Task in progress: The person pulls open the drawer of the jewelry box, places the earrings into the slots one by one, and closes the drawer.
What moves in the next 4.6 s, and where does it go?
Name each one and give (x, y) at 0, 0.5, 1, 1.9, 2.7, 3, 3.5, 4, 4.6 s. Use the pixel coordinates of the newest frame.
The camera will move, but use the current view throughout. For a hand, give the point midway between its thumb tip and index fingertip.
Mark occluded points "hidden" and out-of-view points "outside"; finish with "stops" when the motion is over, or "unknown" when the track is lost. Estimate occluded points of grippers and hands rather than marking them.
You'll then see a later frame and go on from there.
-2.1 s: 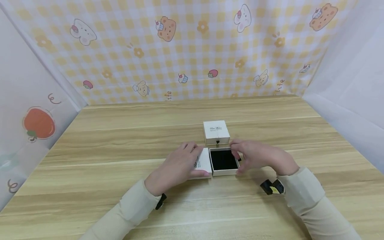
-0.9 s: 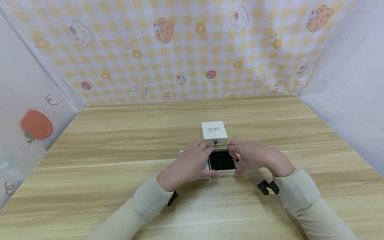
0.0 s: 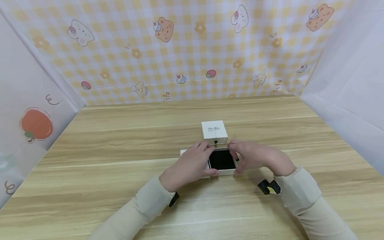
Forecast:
small sparkly earring: hidden (242, 151) (242, 151) (242, 152) (242, 151) (242, 149) (237, 143) (228, 144) (220, 147)
left hand: (215, 161) (215, 161) (215, 161) (214, 162) (215, 161) (216, 158) (216, 155) (215, 149) (215, 150)
right hand: (234, 168) (239, 149) (243, 151) (243, 153) (243, 152) (243, 151) (238, 145) (229, 145) (221, 148)

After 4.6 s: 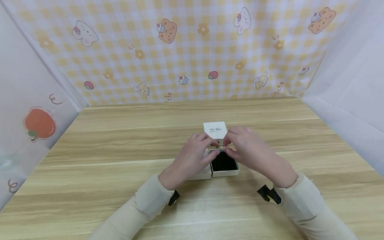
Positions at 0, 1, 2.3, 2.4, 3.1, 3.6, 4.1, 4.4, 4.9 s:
left hand: (217, 151) (215, 152) (215, 153) (215, 153) (215, 151) (213, 150) (215, 155) (215, 159) (215, 161)

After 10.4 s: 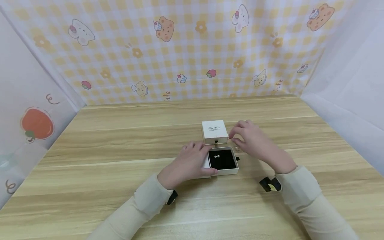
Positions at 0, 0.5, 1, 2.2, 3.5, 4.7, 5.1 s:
small sparkly earring: (236, 149) (236, 149) (236, 149) (235, 146) (219, 139) (214, 142) (216, 142)
left hand: (213, 160) (213, 160) (213, 161) (214, 160) (213, 143) stops
right hand: (229, 140) (237, 147) (237, 152) (236, 148) (220, 142) (216, 145) (216, 144)

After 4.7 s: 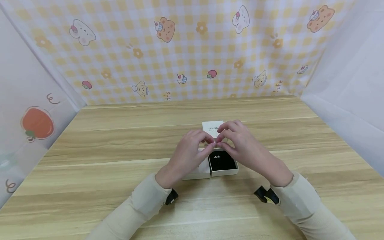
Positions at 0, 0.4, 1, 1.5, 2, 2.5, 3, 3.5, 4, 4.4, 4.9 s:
small sparkly earring: (215, 142) (216, 142) (214, 141) (215, 142) (215, 142) (215, 142) (217, 145) (216, 148) (218, 151) (219, 157) (218, 161)
left hand: (212, 144) (213, 144) (213, 145) (214, 145) (213, 146) (214, 145) (213, 150) (214, 151) (213, 154) (212, 161) (212, 161)
right hand: (217, 145) (216, 144) (214, 145) (216, 146) (216, 144) (217, 144) (218, 147) (218, 150) (220, 152) (219, 158) (218, 162)

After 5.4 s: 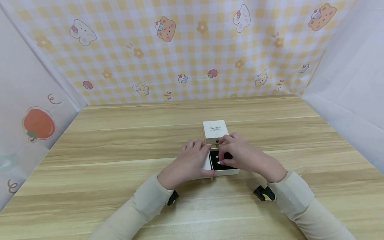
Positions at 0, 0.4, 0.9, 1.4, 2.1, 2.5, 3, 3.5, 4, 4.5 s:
left hand: (213, 161) (213, 162) (213, 162) (213, 162) (213, 161) (206, 159) (199, 163) stops

